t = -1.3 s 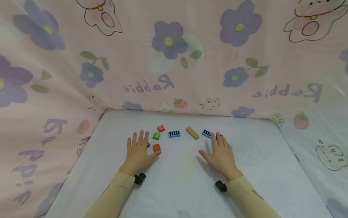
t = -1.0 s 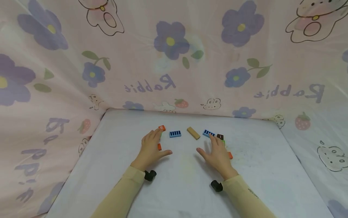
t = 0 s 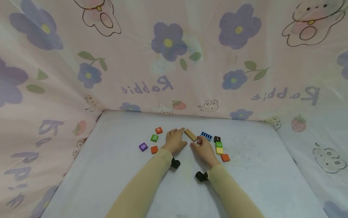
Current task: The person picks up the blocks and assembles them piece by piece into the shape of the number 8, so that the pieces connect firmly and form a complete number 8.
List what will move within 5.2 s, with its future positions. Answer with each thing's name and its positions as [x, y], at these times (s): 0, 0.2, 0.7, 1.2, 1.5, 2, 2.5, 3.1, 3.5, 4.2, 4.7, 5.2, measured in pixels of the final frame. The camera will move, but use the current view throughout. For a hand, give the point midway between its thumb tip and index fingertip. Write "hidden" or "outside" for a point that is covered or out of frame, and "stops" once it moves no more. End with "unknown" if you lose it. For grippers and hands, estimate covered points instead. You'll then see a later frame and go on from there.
long wooden block: [190, 134] [191, 135] [189, 139] [187, 143] [184, 146] [179, 158] stops
left hand: [187, 136] [189, 136] [188, 137] [186, 143] [183, 147] [175, 160] stops
right hand: [196, 141] [196, 142] [194, 143] [194, 146] [192, 149] [187, 159] [186, 159] [186, 158] [187, 159] [186, 159] [200, 158] [224, 156]

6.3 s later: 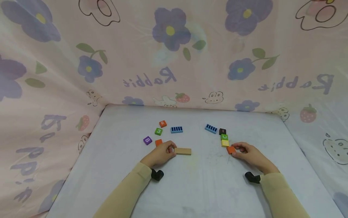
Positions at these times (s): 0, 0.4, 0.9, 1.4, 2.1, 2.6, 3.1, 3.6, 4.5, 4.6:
plain orange square block: [231, 150] [231, 150] [232, 148] [211, 144] [195, 145] stops
right hand: [234, 150] [234, 152] [235, 150] [214, 147] [198, 147] [197, 148] [197, 147] [197, 148] [220, 144] [225, 143]

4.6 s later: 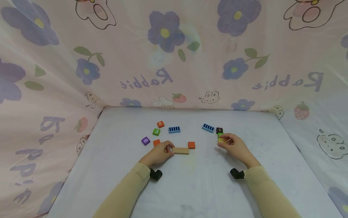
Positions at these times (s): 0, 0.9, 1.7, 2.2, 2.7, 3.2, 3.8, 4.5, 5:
yellow square block: [221, 141] [221, 142] [221, 143] [220, 144] [210, 150] [195, 157] stops
right hand: [221, 142] [225, 144] [224, 145] [224, 146] [214, 153] [199, 159] [195, 160] stops

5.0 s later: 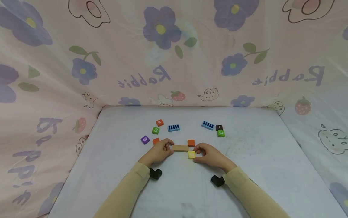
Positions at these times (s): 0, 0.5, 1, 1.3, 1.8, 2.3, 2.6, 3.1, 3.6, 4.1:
plain orange square block: [156, 140] [156, 140] [156, 140] [156, 140] [157, 142] [163, 139] [166, 141] [168, 141] stops
left hand: [175, 149] [170, 146] [155, 142] [156, 143] [156, 144] [163, 142] [166, 143] [168, 143] stops

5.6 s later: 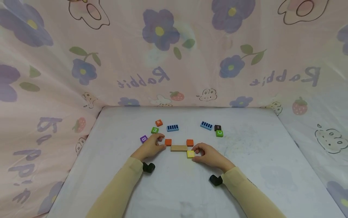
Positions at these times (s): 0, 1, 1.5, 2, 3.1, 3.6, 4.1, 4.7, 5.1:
purple block marked B: [144, 139] [144, 139] [144, 139] [144, 139] [154, 147] [166, 156] [168, 154] stops
left hand: [166, 142] [145, 140] [145, 141] [144, 141] [154, 149] [166, 157] stops

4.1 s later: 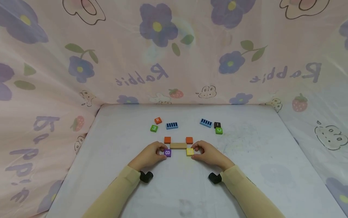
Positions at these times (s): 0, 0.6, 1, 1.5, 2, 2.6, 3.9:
right hand: [194, 154] [194, 154] [194, 155] [193, 155] [201, 148] [221, 131] [222, 132]

